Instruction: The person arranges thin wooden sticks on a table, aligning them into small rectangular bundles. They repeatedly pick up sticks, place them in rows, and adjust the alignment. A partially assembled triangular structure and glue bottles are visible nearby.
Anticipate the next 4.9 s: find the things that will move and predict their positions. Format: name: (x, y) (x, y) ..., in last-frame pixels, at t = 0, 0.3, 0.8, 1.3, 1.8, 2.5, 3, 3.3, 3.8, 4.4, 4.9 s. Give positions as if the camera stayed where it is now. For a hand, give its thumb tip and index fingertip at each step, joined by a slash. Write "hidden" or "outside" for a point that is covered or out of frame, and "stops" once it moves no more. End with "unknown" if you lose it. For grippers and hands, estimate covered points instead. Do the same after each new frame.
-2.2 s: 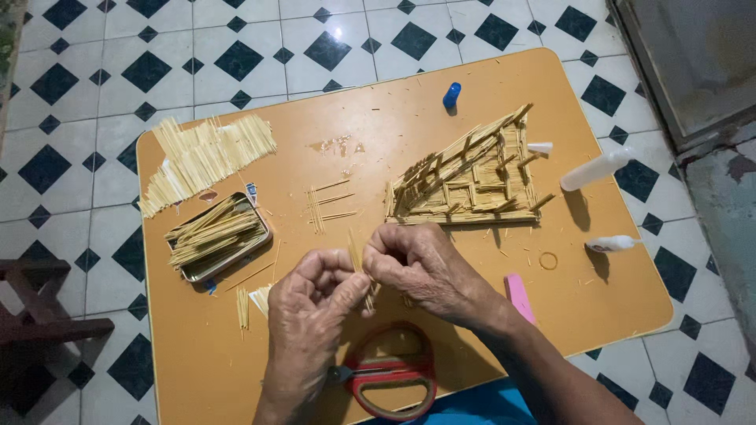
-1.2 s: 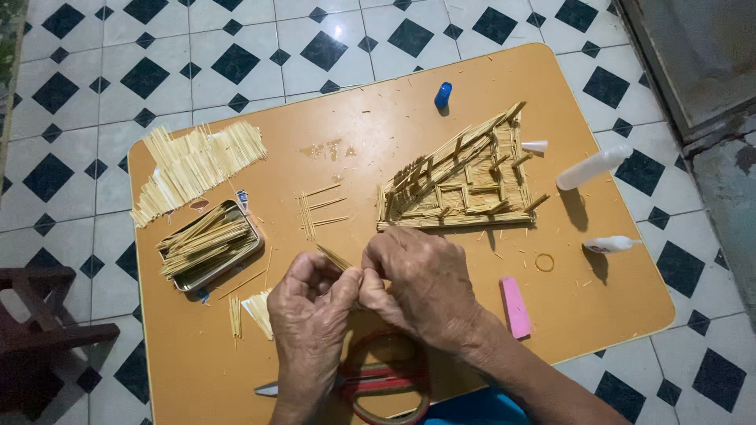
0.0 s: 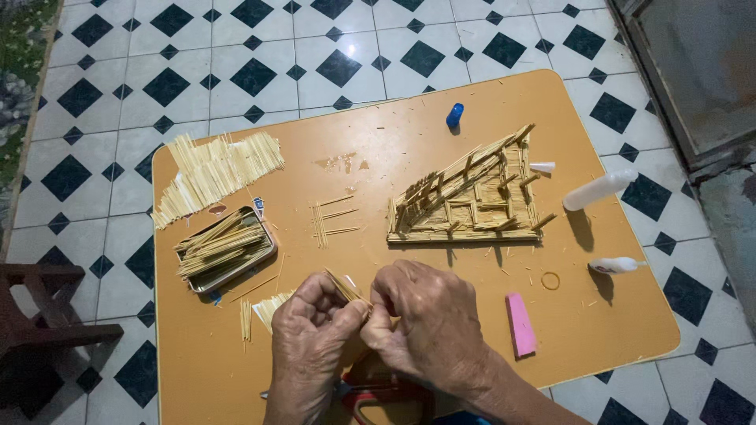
small bunch of thin wooden sticks: (350, 292) (347, 295) (341, 298) (356, 296) (319, 296) (312, 272) (307, 265) (292, 261) (301, 256) stops
single thin wooden stick: hidden hidden hidden hidden hidden hidden (336, 288) (347, 259) (334, 218) stops
left hand: (364, 304)/(342, 315) (363, 306)/(349, 314) (356, 305)/(350, 306) (367, 303)/(351, 321) (312, 300)/(317, 299) (325, 272)/(315, 271) (321, 262)/(313, 268) (302, 257)/(295, 266) (310, 258)/(306, 254) (312, 263)/(308, 257) (309, 266)/(305, 261)
right hand: (384, 309)/(387, 302) (382, 315)/(384, 308) (391, 294)/(383, 304) (379, 298)/(382, 306) (374, 295)/(387, 314) (349, 298)/(359, 308) (360, 298)/(364, 306) (359, 263)/(363, 276) (351, 245)/(352, 247) (342, 235)/(355, 245) (339, 237)/(352, 246)

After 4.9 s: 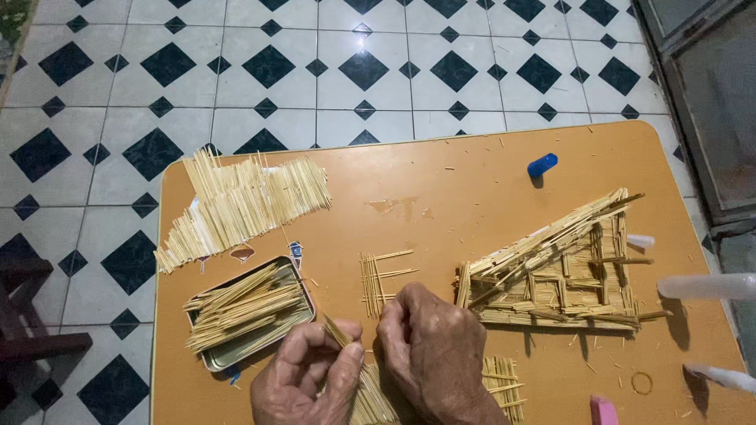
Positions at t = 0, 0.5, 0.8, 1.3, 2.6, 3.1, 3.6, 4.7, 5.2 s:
left hand: (355, 347)/(349, 339) (357, 348)/(349, 349) (356, 349)/(347, 351) (357, 352)/(355, 347) (356, 358)/(352, 357) (353, 353)/(341, 359) stops
right hand: (390, 307)/(405, 319) (388, 309)/(401, 325) (384, 312)/(398, 327) (379, 316)/(400, 333) (392, 316)/(388, 309) (406, 345)/(403, 329) (392, 338)/(380, 340) (382, 337)/(370, 333) (388, 338)/(375, 335)

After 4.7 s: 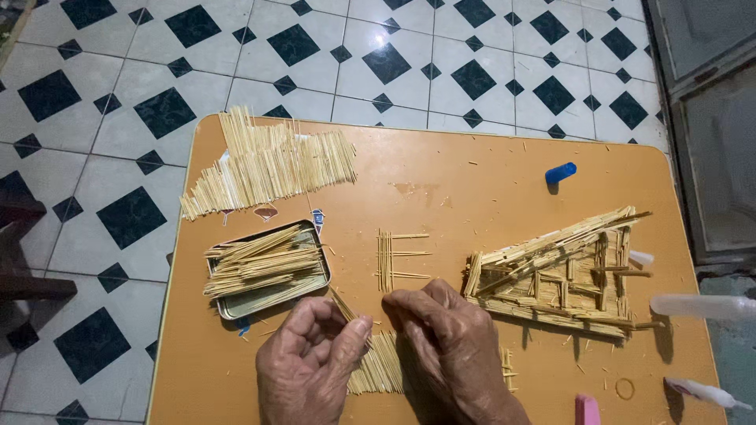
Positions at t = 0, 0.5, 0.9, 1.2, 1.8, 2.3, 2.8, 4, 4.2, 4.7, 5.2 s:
small bunch of thin wooden sticks: (348, 314) (352, 313) (355, 310) (363, 303) (370, 300) (368, 301) (365, 307) (399, 351) (427, 393) outside outside
left hand: (364, 323)/(349, 331) (369, 321)/(353, 329) (367, 321)/(360, 320) (374, 317)/(373, 308) (378, 315)/(374, 305) (377, 317)/(371, 317) (374, 319)/(373, 310) (397, 368)/(404, 371) (414, 406)/(419, 422) outside outside
right hand: (395, 308)/(384, 301) (400, 309)/(389, 305) (410, 313)/(402, 306) (409, 300)/(407, 270) (402, 290)/(396, 266) (400, 288)/(391, 267) (410, 290)/(402, 270) (414, 351)/(408, 344) (440, 380)/(443, 391) (480, 410)/(480, 422) outside

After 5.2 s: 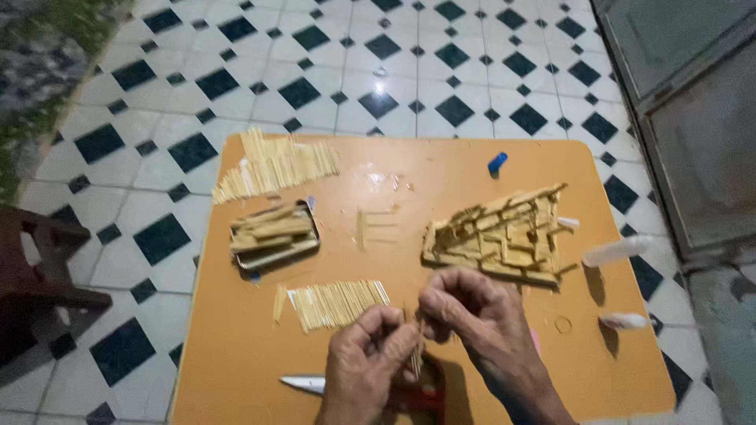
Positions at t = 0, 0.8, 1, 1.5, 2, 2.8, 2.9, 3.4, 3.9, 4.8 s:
small bunch of thin wooden sticks: (417, 342) (388, 330) (391, 334) (399, 343) (390, 331) (383, 330) (385, 321) (398, 320) (388, 320) (368, 314)
left hand: (414, 328)/(408, 332) (392, 319)/(379, 327) (402, 328)/(398, 332) (402, 328)/(402, 330) (392, 321)/(387, 334) (391, 327)/(382, 339) (388, 328)/(383, 338) (396, 335)/(390, 343) (394, 316)/(392, 328) (374, 310)/(368, 325)
right hand: (425, 293)/(430, 312) (399, 341)/(409, 351) (411, 347)/(417, 364) (415, 343)/(425, 359) (409, 330)/(415, 354) (409, 339)/(423, 361) (408, 330)/(411, 346) (414, 322)/(419, 337) (402, 327)/(407, 337) (410, 332)/(422, 355)

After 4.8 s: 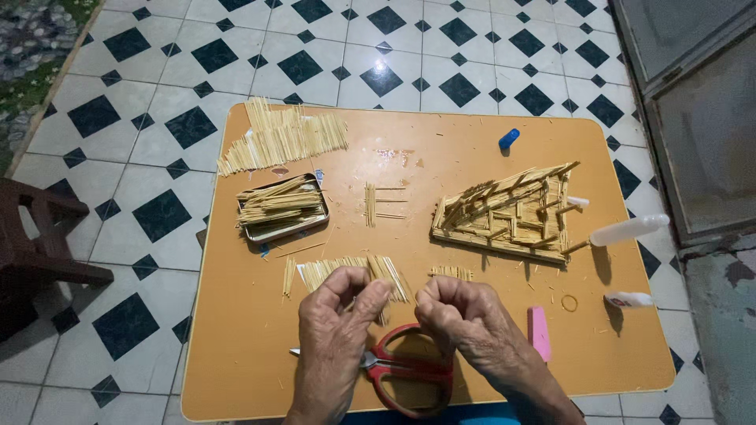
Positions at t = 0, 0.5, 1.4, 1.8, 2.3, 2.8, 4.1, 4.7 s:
small bunch of thin wooden sticks: (379, 286) (341, 283) (360, 260) (343, 249) (324, 246) (311, 243) (319, 251) (322, 251)
single thin wooden stick: hidden (414, 264) (371, 265) (380, 248) (399, 190) (375, 207) stops
left hand: (386, 282)/(380, 296) (347, 280)/(342, 285) (364, 259)/(358, 262) (352, 244)/(348, 256) (335, 240)/(323, 258) (316, 235)/(316, 238) (322, 248)/(325, 252) (327, 248)/(328, 256)
right hand: (421, 304)/(433, 326) (419, 277)/(426, 294) (386, 288)/(394, 300) (392, 276)/(398, 289) (407, 212)/(402, 232) (391, 216)/(395, 229) (388, 221)/(390, 230) (383, 223)/(386, 233)

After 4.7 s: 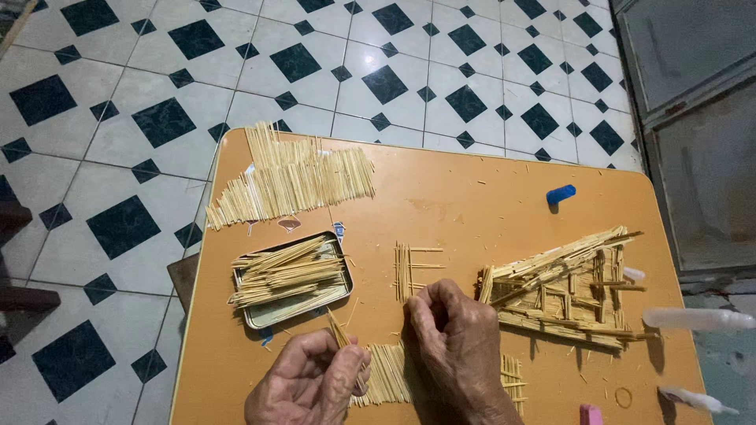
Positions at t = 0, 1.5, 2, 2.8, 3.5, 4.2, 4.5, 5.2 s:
small bunch of thin wooden sticks: (345, 345) (351, 343) (357, 342) (355, 342) (357, 344) (366, 343) (403, 361) outside
left hand: (352, 343)/(351, 350) (361, 348)/(360, 344) (364, 348)/(363, 348) (362, 349)/(363, 348) (366, 351)/(366, 344) (373, 352)/(374, 352) (404, 369)/(405, 368) outside
right hand: (418, 301)/(421, 313) (428, 297)/(415, 279) (430, 295)/(420, 263) (426, 298)/(421, 251) (425, 298)/(416, 282) (425, 295)/(419, 276) (436, 328)/(433, 319) outside

